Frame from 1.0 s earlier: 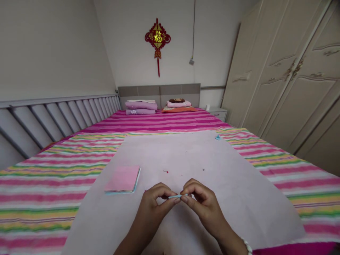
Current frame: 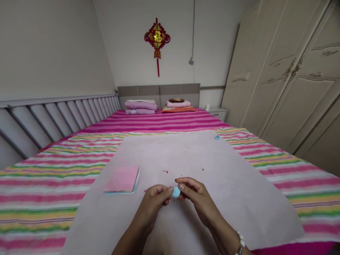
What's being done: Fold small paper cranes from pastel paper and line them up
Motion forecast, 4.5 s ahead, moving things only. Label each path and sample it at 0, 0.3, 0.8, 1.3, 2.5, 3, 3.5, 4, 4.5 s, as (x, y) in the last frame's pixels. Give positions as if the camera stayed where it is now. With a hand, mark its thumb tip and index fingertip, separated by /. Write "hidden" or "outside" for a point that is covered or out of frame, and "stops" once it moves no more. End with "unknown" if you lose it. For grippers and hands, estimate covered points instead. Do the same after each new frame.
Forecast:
small blue paper crane: (176, 192) (175, 188) (178, 182) (178, 173) (174, 170) stops
left hand: (174, 186)/(171, 198) (169, 179)/(172, 186) (174, 183)/(177, 182) (175, 174)/(177, 175) (172, 170)/(172, 171) (169, 173)/(174, 172) stops
right hand: (179, 184)/(176, 184) (179, 181)/(176, 184) (180, 175)/(178, 182) (180, 168)/(178, 175) (178, 172)/(177, 173) (181, 172)/(177, 172) (181, 174)/(176, 173) stops

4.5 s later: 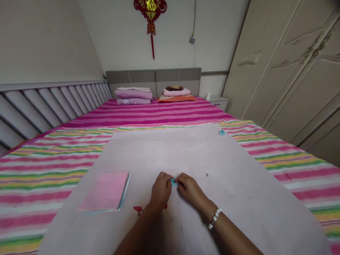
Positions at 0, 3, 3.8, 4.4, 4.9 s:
small blue paper crane: (173, 181) (215, 134) stops
left hand: (169, 180)/(175, 180) (146, 195)/(147, 189) (118, 198)/(114, 186) (116, 201)/(113, 188) (114, 210)/(113, 193)
right hand: (182, 186)/(174, 184) (205, 157)/(202, 156) (168, 205)/(165, 198) (168, 206)/(166, 198) unknown

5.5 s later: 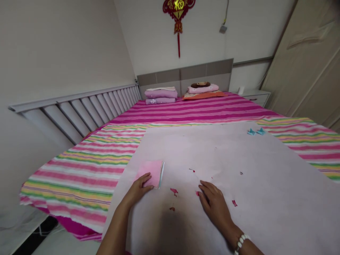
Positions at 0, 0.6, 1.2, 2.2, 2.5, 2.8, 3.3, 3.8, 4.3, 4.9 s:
pink origami paper sheet: (150, 171) (150, 171) (150, 171) (150, 173) (150, 173) (148, 172) (147, 169) (156, 165) (189, 174) (200, 190)
left hand: (153, 185)/(152, 175) (158, 185)/(152, 174) (155, 186)/(151, 175) (152, 187)/(151, 175) (155, 191)/(151, 175) (155, 189)/(151, 175) (148, 177)/(149, 179) (145, 169)/(145, 169) (175, 176)/(178, 171) (183, 197)/(184, 179)
right hand: (200, 192)/(197, 186) (199, 191)/(196, 185) (163, 192)/(158, 181) (163, 194)/(159, 186) (161, 194)/(159, 187) (158, 192)/(155, 182) (159, 193)/(157, 177) (188, 179)/(186, 176) (206, 184)/(199, 182) (215, 186)/(207, 181)

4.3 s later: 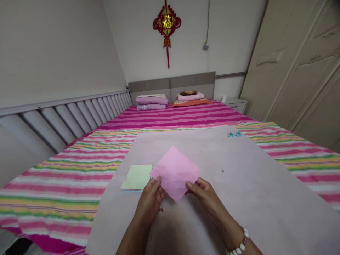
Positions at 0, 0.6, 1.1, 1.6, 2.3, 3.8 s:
pink origami paper sheet: (175, 173) (184, 186) (181, 188) (183, 180) (178, 185) (182, 178)
left hand: (161, 175)/(165, 171) (169, 195)/(171, 178) (169, 195)/(171, 182) (174, 184)/(171, 181) (183, 184)/(182, 176) (185, 192)/(164, 170)
right hand: (189, 180)/(183, 180) (196, 181)/(190, 178) (202, 190)/(197, 173) (195, 187)/(196, 180) (190, 183)/(189, 184) (190, 186)/(190, 191)

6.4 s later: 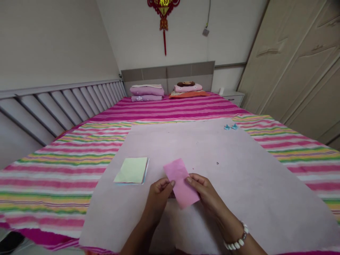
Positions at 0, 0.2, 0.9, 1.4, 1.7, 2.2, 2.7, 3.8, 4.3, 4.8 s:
pink origami paper sheet: (181, 183) (177, 179) (175, 175) (174, 174) (172, 172) (175, 177) (183, 190) (182, 185) (179, 192) (179, 191)
left hand: (177, 180)/(179, 183) (174, 178)/(175, 182) (174, 178)/(172, 190) (173, 178)/(172, 188) (174, 179)/(174, 183) (177, 183)/(171, 176) (179, 186)/(179, 186) (177, 184)/(175, 176) (179, 186)/(179, 191) (168, 170)/(167, 164)
right hand: (186, 179)/(183, 181) (182, 188)/(182, 183) (185, 183)/(188, 191) (187, 179)/(185, 183) (185, 182)/(186, 185) (183, 186)/(180, 179) (184, 182)/(182, 178) (180, 182)/(183, 186) (175, 192)/(184, 195) (176, 188)/(185, 195)

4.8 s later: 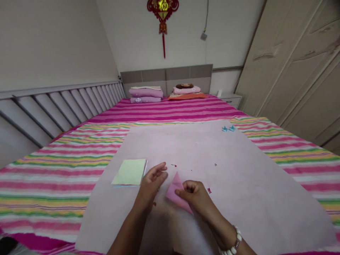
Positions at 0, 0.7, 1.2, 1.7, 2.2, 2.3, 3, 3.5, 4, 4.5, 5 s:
pink origami paper sheet: (177, 193) (182, 191) (182, 191) (182, 189) (177, 180) (177, 180) (178, 188) (179, 187) (179, 179) (176, 180) (176, 186)
left hand: (166, 172)/(165, 166) (174, 183)/(171, 194) (174, 184)/(170, 196) (177, 184)/(176, 190) (181, 185)/(180, 178) (179, 186)/(180, 178) (176, 185)/(180, 179) (172, 184)/(176, 180) (176, 182)/(176, 184) (179, 183)/(179, 186) (174, 174)/(174, 178)
right hand: (174, 190)/(183, 196) (185, 177)/(182, 184) (184, 178)/(183, 185) (181, 189)/(180, 187) (181, 186)/(175, 181) (180, 186)/(174, 182) (182, 186)/(176, 180) (185, 183)/(181, 180) (182, 181)/(182, 182) (177, 185)/(182, 193) (177, 190)/(183, 198)

